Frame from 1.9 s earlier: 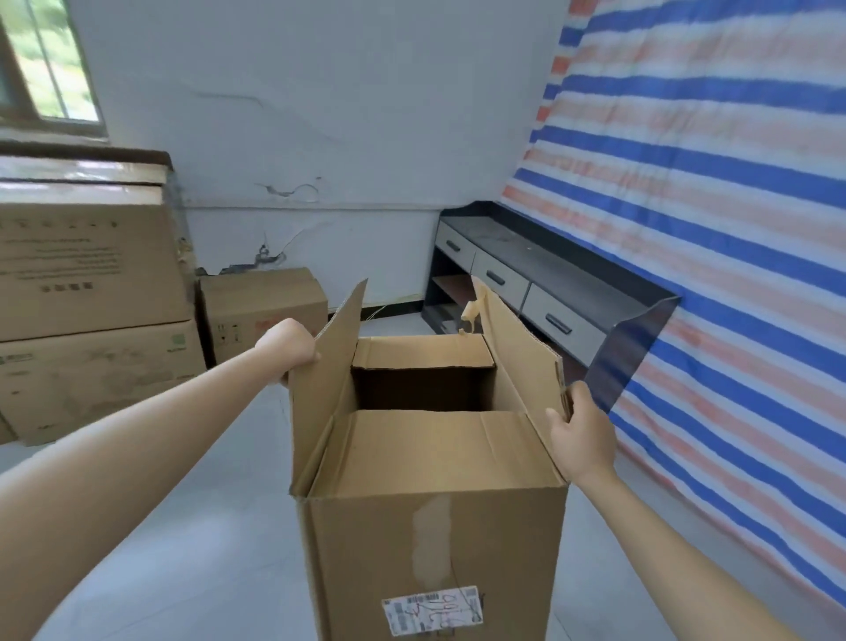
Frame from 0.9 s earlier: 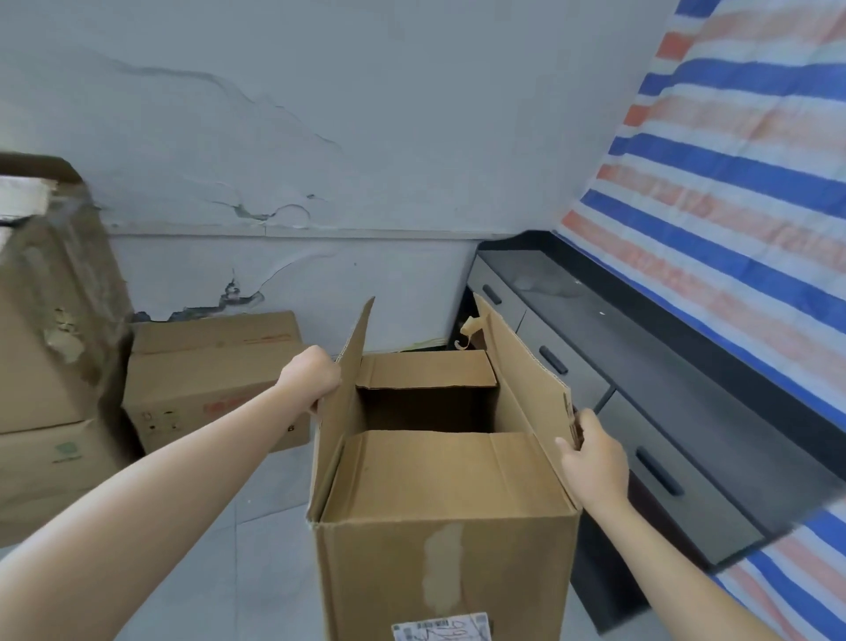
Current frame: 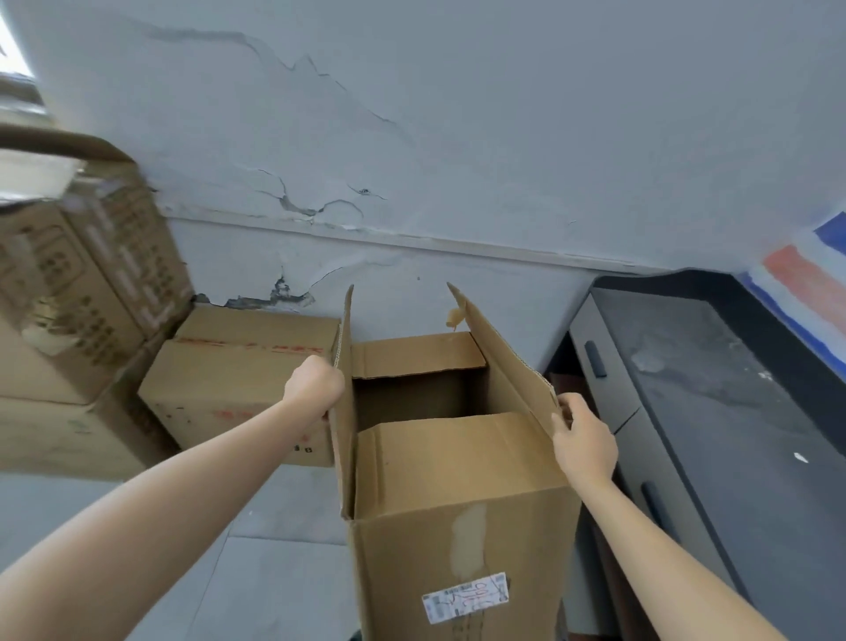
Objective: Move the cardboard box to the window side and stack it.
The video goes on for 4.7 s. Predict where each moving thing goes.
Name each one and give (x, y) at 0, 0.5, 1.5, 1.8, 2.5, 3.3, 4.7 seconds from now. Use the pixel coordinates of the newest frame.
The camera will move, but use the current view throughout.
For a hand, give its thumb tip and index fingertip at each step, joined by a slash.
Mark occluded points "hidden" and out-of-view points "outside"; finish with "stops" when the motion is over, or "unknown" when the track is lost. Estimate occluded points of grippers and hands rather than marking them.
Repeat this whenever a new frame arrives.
large plain cardboard box with loose flaps: (456, 482) (473, 390) (514, 318) (502, 316) (490, 321) (469, 315) (461, 312)
left hand: (326, 380)/(330, 388) (358, 349)/(366, 353) (459, 337)/(461, 339) (506, 329)/(474, 327) (428, 329)/(417, 322) (395, 344)/(384, 350) (403, 369)/(399, 377)
right hand: (558, 411)/(556, 398) (563, 365)/(560, 353) (536, 275)/(539, 280) (554, 282)/(545, 287) (511, 328)/(508, 313) (511, 344)/(493, 330) (470, 332)/(456, 324)

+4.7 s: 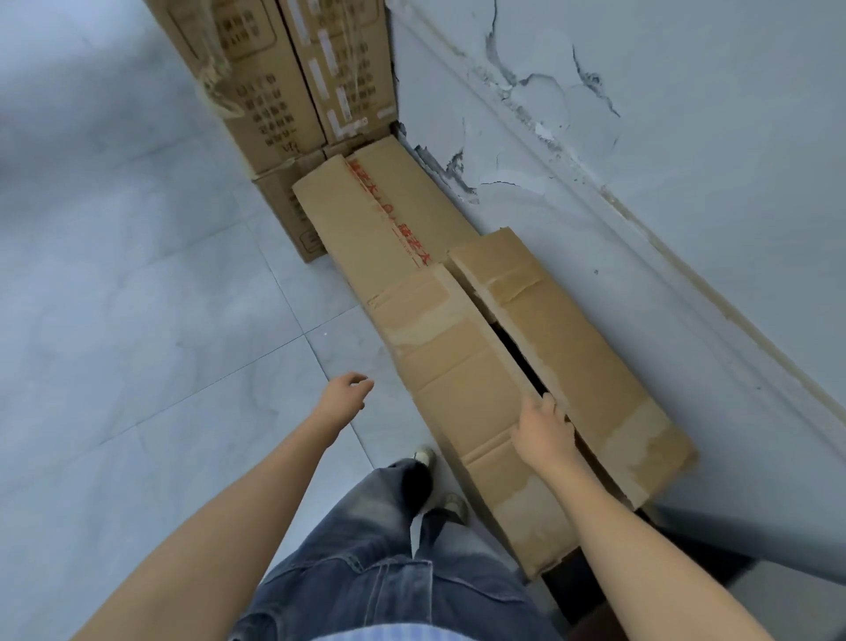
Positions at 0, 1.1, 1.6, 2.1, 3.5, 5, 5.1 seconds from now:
large plain cardboard box with loose flaps: (522, 390) (188, 394) hidden hidden hidden hidden hidden
left hand: (369, 381)/(370, 382) outside outside outside outside outside outside
right hand: (522, 419)/(530, 388) outside outside outside outside outside outside

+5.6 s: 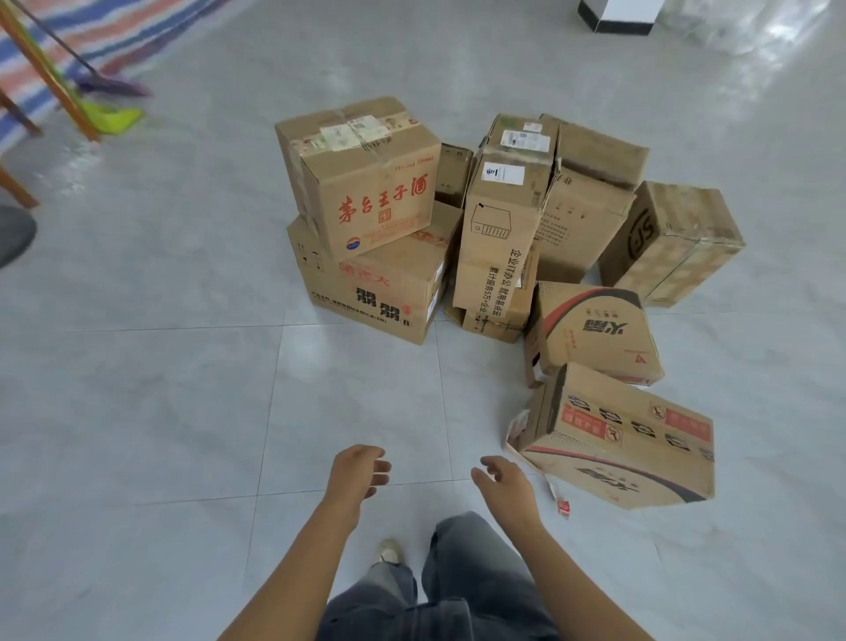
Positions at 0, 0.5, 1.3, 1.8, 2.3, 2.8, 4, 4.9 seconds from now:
narrow cardboard box with computer drawing: (502, 211) (502, 211) (504, 213) (499, 231) (511, 241) (538, 319) outside hidden
left hand: (379, 453)/(385, 455) (425, 292)/(428, 296) (482, 165)/(482, 173) (477, 172)/(478, 174) (490, 160)/(487, 161) (526, 180)/(520, 163) unknown
right hand: (476, 465)/(480, 455) (508, 287)/(511, 287) (543, 191)/(544, 199) (550, 199)/(548, 208) (565, 193)/(564, 187) (579, 247)/(572, 243) unknown

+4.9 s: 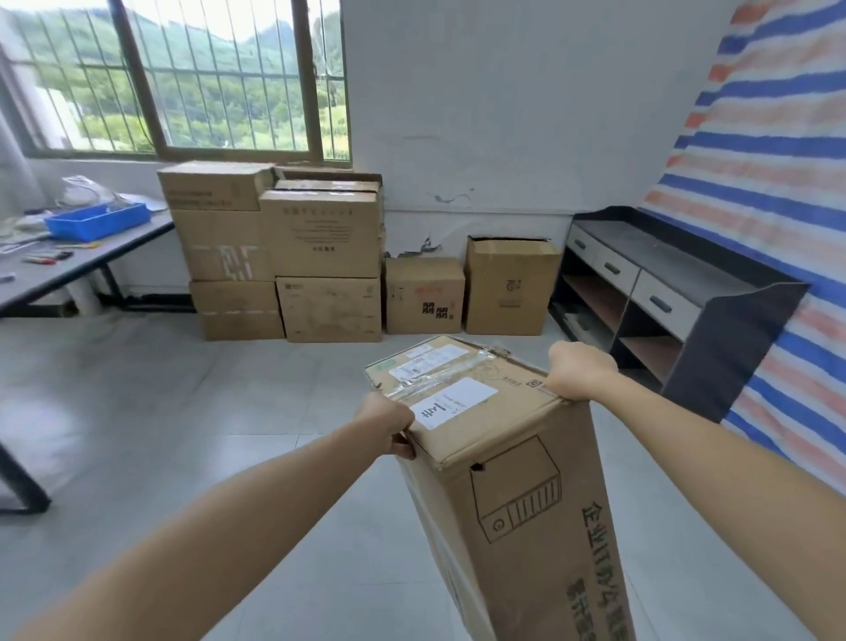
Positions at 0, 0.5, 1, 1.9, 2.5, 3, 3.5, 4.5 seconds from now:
narrow cardboard box with computer drawing: (509, 489) (429, 310) (426, 253) (390, 141) (349, 131) (328, 140) (301, 157) (308, 165)
left hand: (398, 429)/(401, 424) (375, 287)/(377, 284) (380, 233)/(382, 233) (350, 146)/(352, 145) (311, 146)/(313, 144) (287, 147)/(288, 144) (266, 158)/(268, 155) (271, 152)/(270, 154)
right hand: (562, 376)/(563, 376) (473, 258)/(471, 256) (450, 206)/(448, 205) (380, 92)/(378, 94) (324, 91)/(323, 95) (291, 98)/(293, 101) (270, 118)/(272, 118) (347, 154)/(357, 161)

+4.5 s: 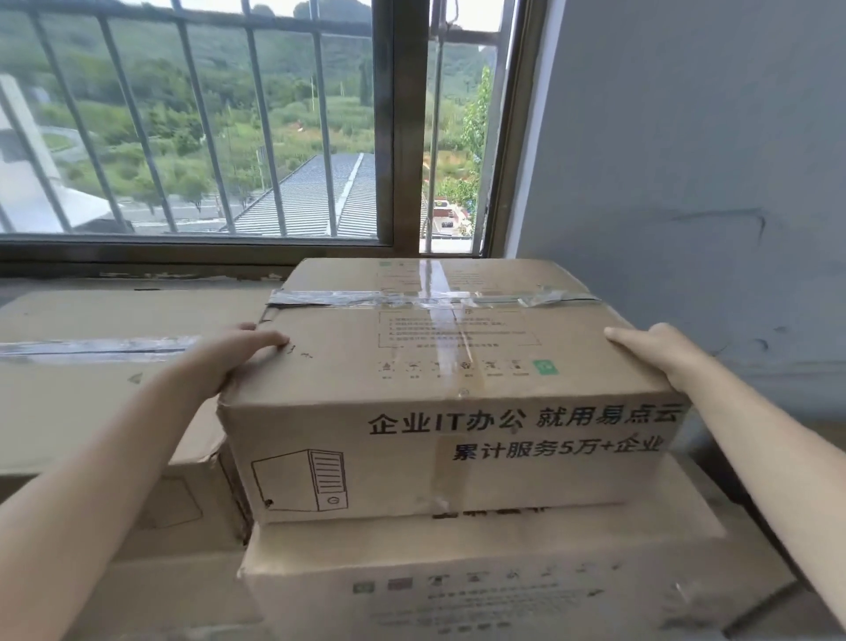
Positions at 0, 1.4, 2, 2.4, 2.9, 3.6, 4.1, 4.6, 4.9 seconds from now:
left hand: (290, 339)/(284, 342) outside unknown
right hand: (603, 333)/(627, 350) outside unknown

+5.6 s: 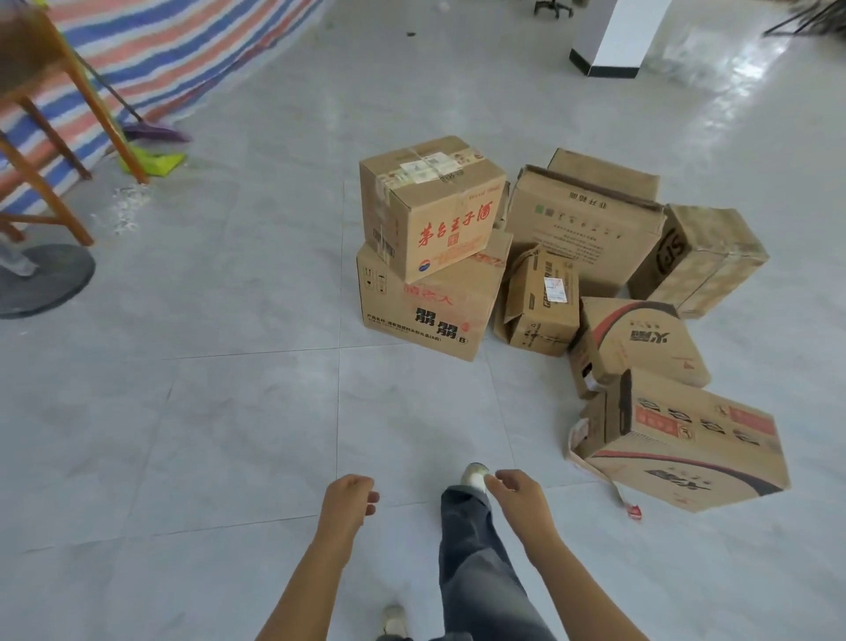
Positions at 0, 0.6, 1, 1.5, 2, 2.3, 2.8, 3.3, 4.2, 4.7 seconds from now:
cardboard liquor box with red calligraphy: (432, 207) (432, 207) (432, 207) (431, 201) (426, 209) (443, 211) (369, 176) (458, 291) outside hidden
left hand: (370, 482)/(376, 488) (429, 283)/(433, 287) (411, 206)/(416, 207) (406, 173)/(401, 181) (416, 187)/(411, 192) (405, 162)/(403, 162) (410, 105)/(370, 107) outside unknown
right hand: (488, 475)/(487, 478) (506, 284)/(510, 290) (488, 221)/(492, 227) (489, 160)/(499, 158) (487, 167)/(491, 173) (467, 115)/(470, 125) (401, 6)/(396, 20) outside unknown

